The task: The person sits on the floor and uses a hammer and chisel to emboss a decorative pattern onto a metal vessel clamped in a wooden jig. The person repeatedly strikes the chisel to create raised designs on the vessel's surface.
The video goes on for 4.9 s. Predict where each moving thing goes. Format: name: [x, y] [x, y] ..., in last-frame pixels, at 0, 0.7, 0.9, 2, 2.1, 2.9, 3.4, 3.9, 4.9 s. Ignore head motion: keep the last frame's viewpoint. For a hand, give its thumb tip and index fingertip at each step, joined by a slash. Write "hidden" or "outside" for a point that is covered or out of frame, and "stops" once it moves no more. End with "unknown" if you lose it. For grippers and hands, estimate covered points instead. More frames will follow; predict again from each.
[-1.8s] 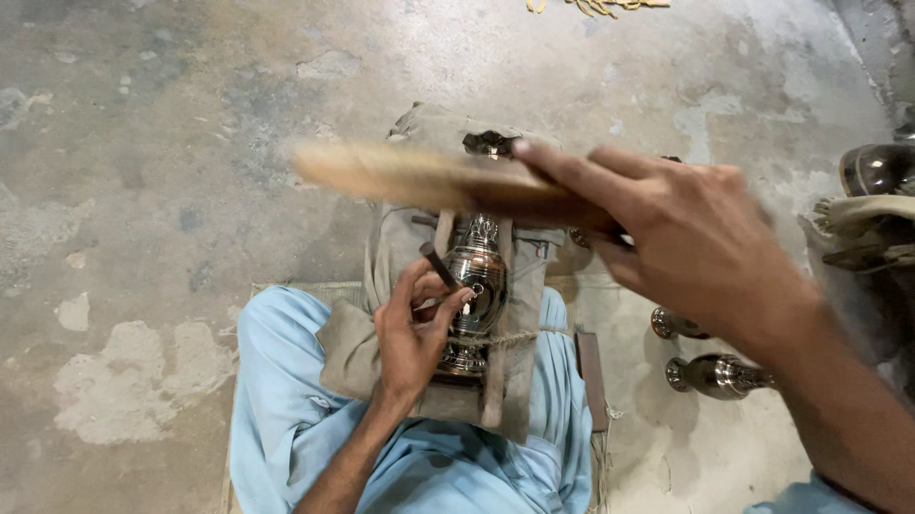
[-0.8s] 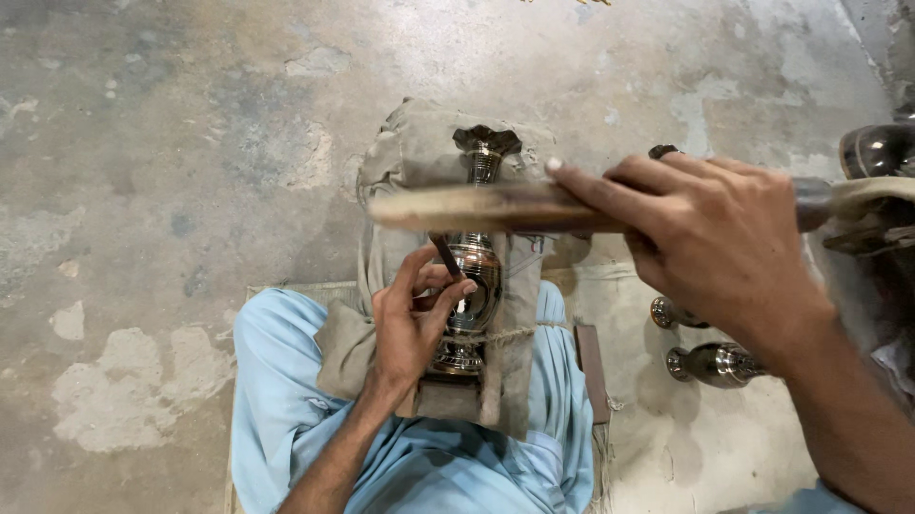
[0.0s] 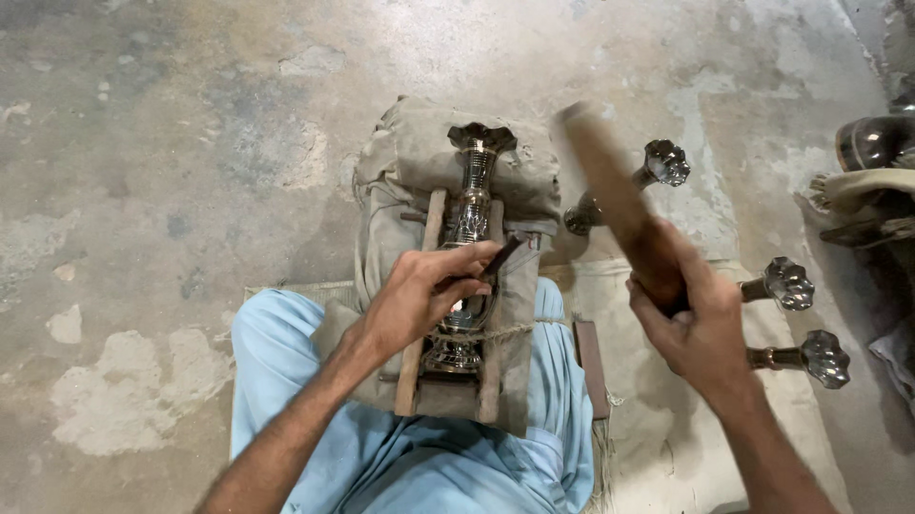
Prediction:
wooden mallet stick: [643, 243] [671, 327] [666, 354] [667, 312] [677, 338] [607, 337] [624, 294] [633, 248] [569, 149]
dark metal chisel: [495, 266] [517, 290] [517, 301] [514, 295] [512, 300] [510, 299] [505, 270] [484, 252] [448, 239]
left hand: [481, 289]/[499, 243] [486, 305]/[526, 277] [478, 305]/[526, 289] [478, 293]/[526, 282] [473, 288]/[520, 284] [464, 280]/[527, 282] [449, 277]/[501, 263] [471, 274]/[483, 230] [462, 271]/[443, 225]
right hand: [638, 294]/[645, 222] [625, 340]/[659, 300] [619, 349]/[639, 322] [594, 350]/[616, 338] [596, 352]/[625, 343] [613, 359]/[630, 330] [635, 332]/[654, 292] [660, 276]/[650, 188] [610, 189]/[564, 128]

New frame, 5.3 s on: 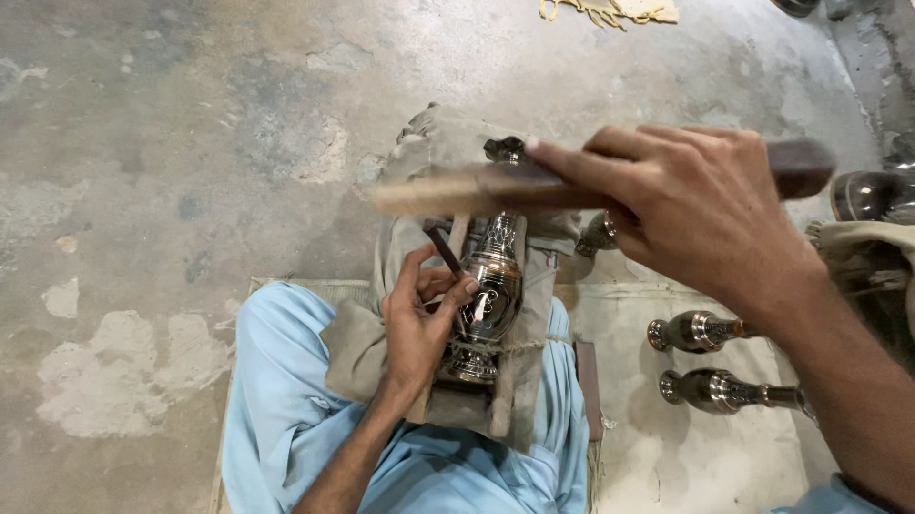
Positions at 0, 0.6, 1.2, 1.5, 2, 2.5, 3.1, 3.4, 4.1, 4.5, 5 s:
wooden mallet stick: [608, 183] [633, 206] [635, 305] [660, 331] [678, 403] [577, 367] [632, 410] [618, 394] [620, 331] [644, 239] [651, 238]
dark metal chisel: [450, 260] [466, 259] [526, 287] [524, 291] [526, 318] [547, 295] [545, 330] [544, 314] [507, 266] [481, 258] [491, 256]
left hand: [472, 283]/[445, 245] [479, 286]/[466, 241] [499, 307]/[533, 279] [491, 308]/[523, 283] [490, 310]/[536, 304] [515, 306]/[554, 281] [505, 301]/[557, 313] [499, 298]/[549, 300] [498, 287]/[514, 243] [490, 283]/[479, 237] [494, 284]/[490, 236]
right hand: [608, 202]/[550, 151] [661, 224]/[614, 157] [656, 343]/[653, 282] [673, 365]/[695, 310] [657, 377]/[669, 347] [581, 409]/[592, 342] [592, 396]/[623, 388] [591, 396]/[631, 375] [625, 369]/[637, 314] [667, 295]/[670, 230] [671, 266]/[649, 207]

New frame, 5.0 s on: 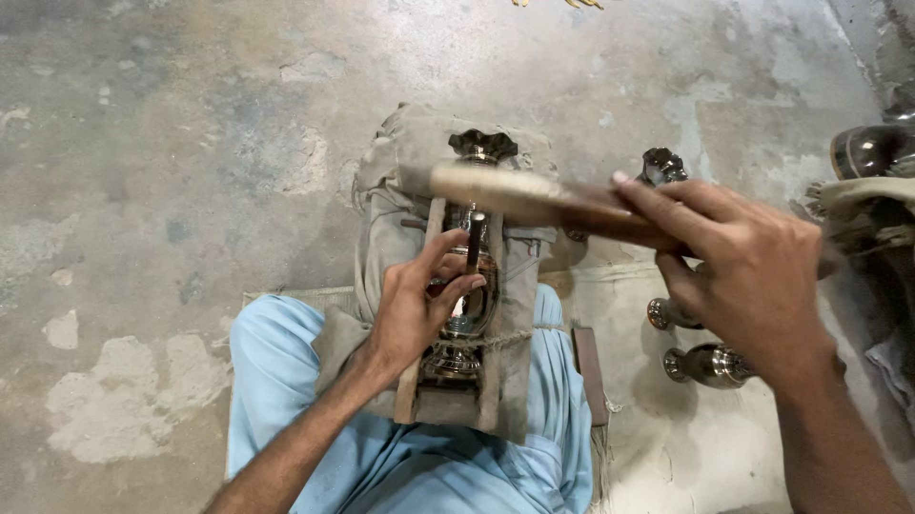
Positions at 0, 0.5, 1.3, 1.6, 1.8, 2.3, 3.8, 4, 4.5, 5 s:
wooden mallet stick: [629, 218] [625, 223] [662, 255] [618, 316] [658, 339] [595, 360] [651, 250] [652, 209] [641, 232] [640, 262]
dark metal chisel: [473, 251] [486, 251] [510, 268] [518, 282] [524, 292] [521, 314] [506, 229] [494, 226] [497, 226] [510, 243]
left hand: [479, 279]/[470, 231] [482, 283]/[481, 235] [489, 295]/[511, 256] [489, 300]/[521, 268] [489, 306]/[528, 282] [485, 300]/[522, 308] [490, 264]/[506, 216] [480, 259]/[487, 211] [484, 262]/[492, 216] [491, 274]/[513, 227]
right hand: [653, 245]/[623, 187] [650, 269]/[637, 201] [635, 316]/[659, 249] [628, 345]/[661, 295] [620, 359]/[658, 326] [599, 373]/[612, 359] [660, 288]/[665, 215] [656, 262]/[658, 189] [654, 259]/[640, 182] [654, 312]/[660, 239]

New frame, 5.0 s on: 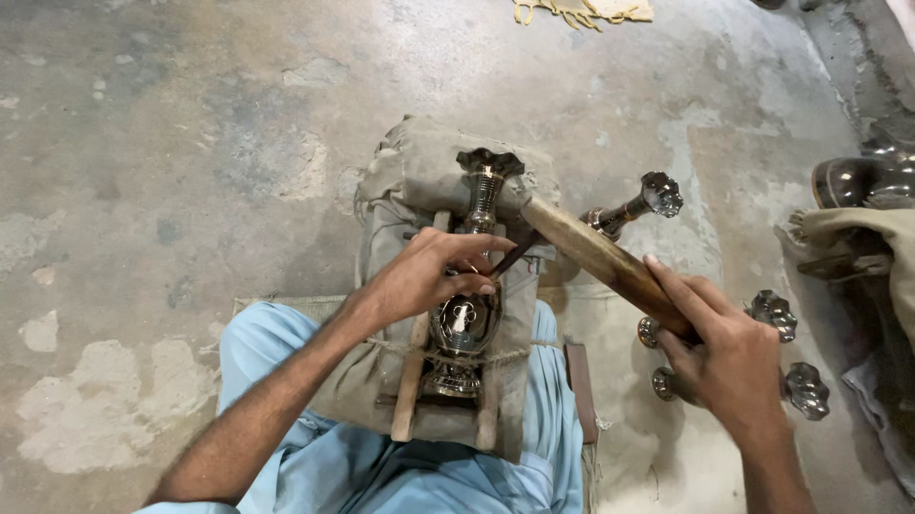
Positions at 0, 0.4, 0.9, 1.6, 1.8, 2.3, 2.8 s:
wooden mallet stick: [636, 283] [681, 318] [630, 316] [606, 348] [592, 341] [673, 281] [680, 247]
dark metal chisel: [510, 258] [519, 271] [520, 283] [510, 252] [513, 259] [516, 266] [498, 248]
left hand: [489, 288]/[513, 243] [491, 295]/[522, 258] [487, 301]/[527, 270] [490, 283]/[514, 236] [493, 286]/[520, 242] [489, 288]/[523, 249] [483, 282]/[496, 233]
right hand: [649, 332]/[657, 261] [652, 346]/[690, 300] [652, 357]/[667, 309] [614, 378]/[615, 319] [611, 378]/[600, 320] [646, 327]/[675, 277] [658, 297]/[683, 234]

